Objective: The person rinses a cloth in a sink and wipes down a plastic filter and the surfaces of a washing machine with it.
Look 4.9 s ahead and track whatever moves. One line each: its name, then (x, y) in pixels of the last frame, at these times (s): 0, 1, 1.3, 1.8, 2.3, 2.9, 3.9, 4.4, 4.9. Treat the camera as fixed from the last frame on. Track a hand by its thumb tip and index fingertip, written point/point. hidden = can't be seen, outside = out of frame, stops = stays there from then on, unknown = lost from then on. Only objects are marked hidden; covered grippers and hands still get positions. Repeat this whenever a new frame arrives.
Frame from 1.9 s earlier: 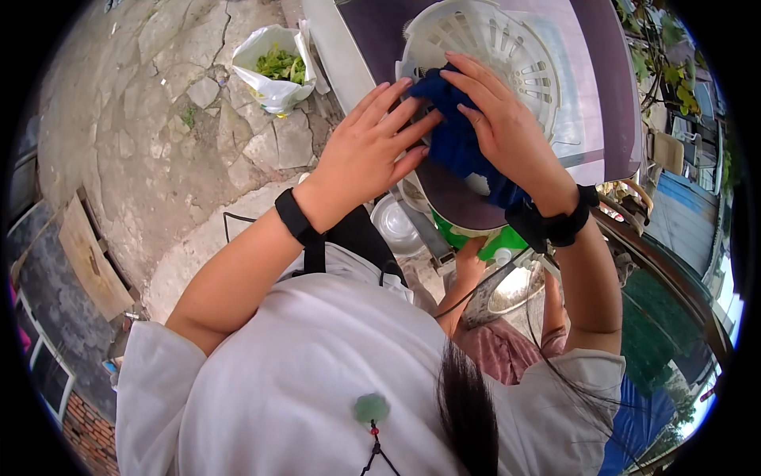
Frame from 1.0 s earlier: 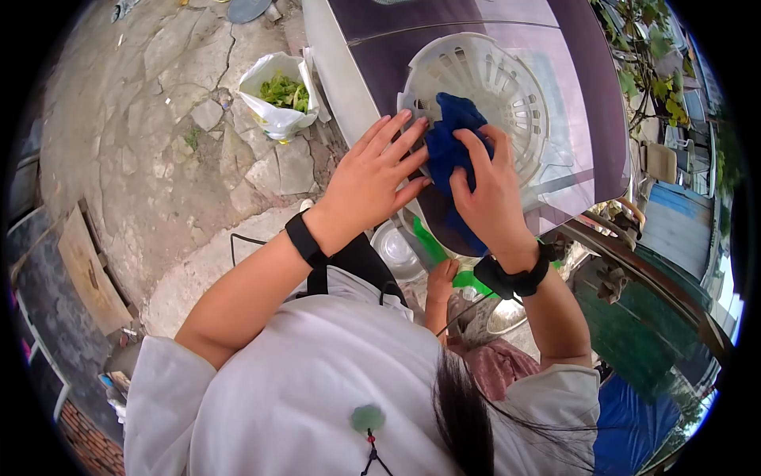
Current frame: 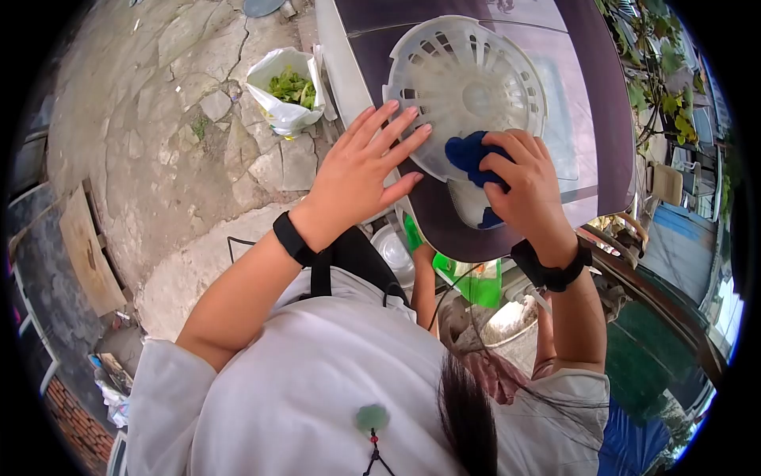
dark blue cloth: (478, 159) (420, 62) (468, 49) (521, 113) (610, 182) (595, 188) (461, 68) (460, 79) (447, 126)
round white slotted plastic filter: (466, 98) (471, 90) (473, 92) (472, 100) (462, 131) (468, 111) (455, 105) stops
left hand: (413, 176)/(431, 129) (413, 174)/(432, 122) (423, 166)/(438, 115) (423, 168)/(442, 119) (390, 181)/(428, 175) (402, 111)/(383, 63) (410, 140)/(395, 79) stops
right hand: (500, 177)/(492, 159) (428, 95)/(409, 65) (466, 49)/(463, 23) (533, 78)/(532, 52) (654, 191)/(659, 172) (664, 161)/(671, 145) (425, 84)/(408, 63) (419, 102)/(412, 87) (446, 136)/(442, 116)

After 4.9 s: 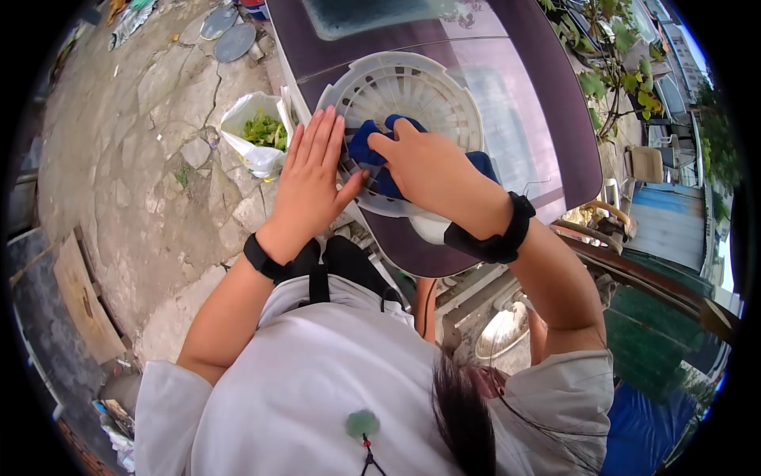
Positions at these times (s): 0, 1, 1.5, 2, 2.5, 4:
dark blue cloth: (392, 152) (422, 157) (425, 157) (422, 161) (411, 184) (439, 198)
left hand: (360, 171)/(342, 116) (365, 206)/(330, 104) (361, 208)/(328, 103) (359, 208)/(330, 103) (356, 205)/(343, 109) unknown
right hand: (393, 162)/(386, 144) (389, 199)/(371, 186) (382, 206)/(367, 194) (364, 193)/(354, 176) (394, 188)/(386, 175) (441, 176)/(452, 167)

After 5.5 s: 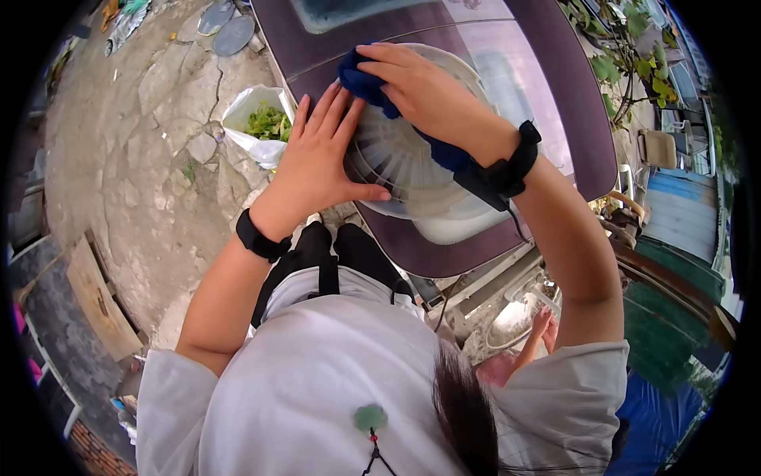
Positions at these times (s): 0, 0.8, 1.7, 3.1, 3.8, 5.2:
dark blue cloth: (383, 93) (478, 74) (499, 102) (386, 147) (478, 150) (572, 158)
round white slotted plastic filter: (416, 133) (420, 123) (380, 15) outside stops
left hand: (382, 190)/(362, 94) (389, 191)/(361, 92) (344, 92)/(334, 44) (357, 127)/(375, 88) (449, 211)/(472, 175) (534, 189)/(561, 165)
right hand: (395, 83)/(371, 59) (478, 44)/(471, 13) (505, 58)/(509, 28) (394, 95)/(389, 59) (485, 114)/(488, 78) (596, 131)/(608, 111)

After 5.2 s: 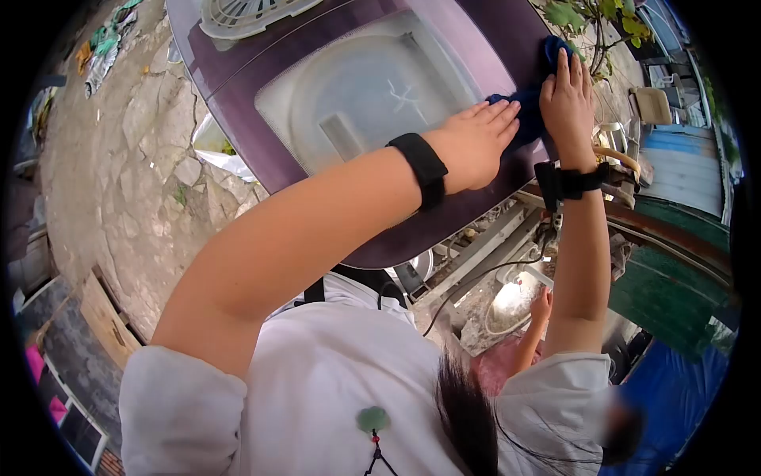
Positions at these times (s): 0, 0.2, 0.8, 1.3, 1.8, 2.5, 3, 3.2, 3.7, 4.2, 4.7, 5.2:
dark blue cloth: (528, 109) (502, 176) (407, 210) (238, 146) (241, 146) (227, 142) (248, 161) (259, 154) (258, 153) (259, 158) (163, 204) (104, 167)
round white slotted plastic filter: (259, 10) (259, 10) (259, 10) (259, 10) (259, 10) (259, 10) (259, 10) (259, 10) outside (443, 96) (401, 84) (401, 84)
left hand: (483, 153)/(513, 119) (439, 228)/(477, 197) (347, 250)/(384, 219) (262, 208)/(237, 165) (268, 203)/(259, 168) (255, 198)/(253, 161) (247, 206)/(246, 182) (254, 195)/(250, 181) (249, 196)/(249, 173) (252, 194)/(240, 173) (174, 248)/(162, 224) (74, 176)/(72, 154)
right hand: (553, 74)/(563, 49) (521, 146)/(537, 118) (424, 179)/(440, 129) (230, 137)/(214, 96) (239, 168)/(203, 107) (226, 153)/(185, 105) (216, 128)/(220, 89) (257, 28)/outside (420, 20)/outside (474, 186)/(458, 143) (259, 157)/(239, 144) (154, 150)/(147, 136)

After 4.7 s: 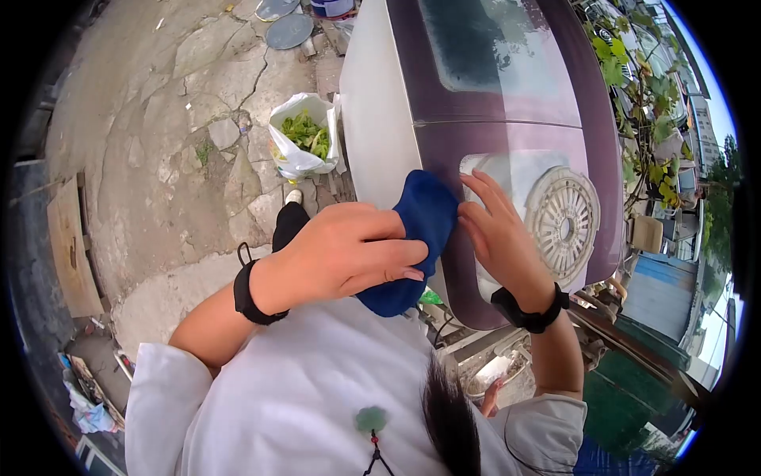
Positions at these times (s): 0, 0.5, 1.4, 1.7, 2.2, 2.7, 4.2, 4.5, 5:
dark blue cloth: (419, 232) (320, 113) (501, 86) (465, 58) (521, 100) (514, 34) (483, 22) outside outside
left hand: (407, 282)/(415, 254) (287, 84)/(298, 49) (464, 114)/(477, 84) (431, 125)/(447, 91) (466, 89)/(487, 74) (479, 55)/(490, 41) (433, 49)/(440, 34) (398, 45)/(412, 28) outside
right hand: (467, 222)/(461, 202) (387, 148)/(385, 124) (519, 82)/(550, 78) (457, 48)/(475, 23) (555, 123)/(580, 124) (532, 25)/(548, 20) (506, 17)/(519, 4) outside outside

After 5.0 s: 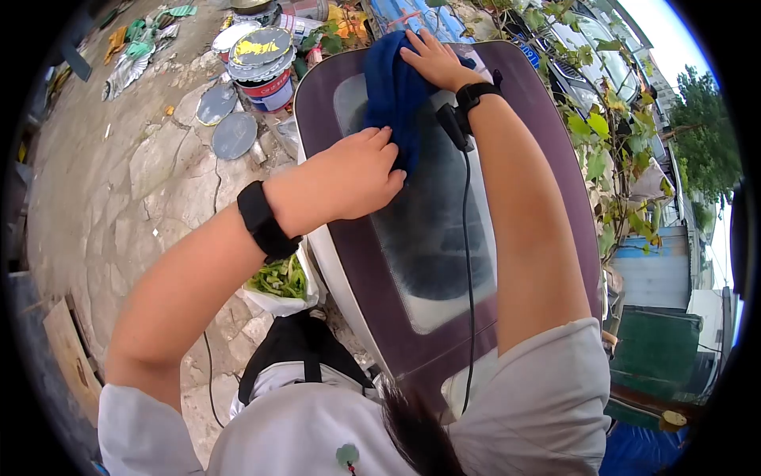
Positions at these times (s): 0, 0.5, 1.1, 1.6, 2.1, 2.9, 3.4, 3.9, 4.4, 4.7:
dark blue cloth: (396, 89) (472, 87) (373, 170) (322, 200) (327, 197) (329, 255) (378, 322) (361, 280) (419, 389) (389, 360)
left hand: (391, 178)/(388, 148) (435, 138)/(450, 114) (345, 284)/(356, 237) (303, 224)/(310, 201) (323, 205)/(308, 182) (345, 281)/(343, 242) (378, 353)/(376, 328) (371, 298)/(375, 264) (409, 400)/(416, 374) (393, 359)/(385, 333)
right hand: (406, 60)/(399, 42) (485, 49)/(499, 34) (366, 95)/(385, 60) (318, 238)/(326, 176) (321, 230)/(351, 173) (349, 288)/(328, 237) (384, 365)/(384, 325) (368, 320)/(365, 278) (421, 421)/(429, 398) (395, 386)/(408, 365)

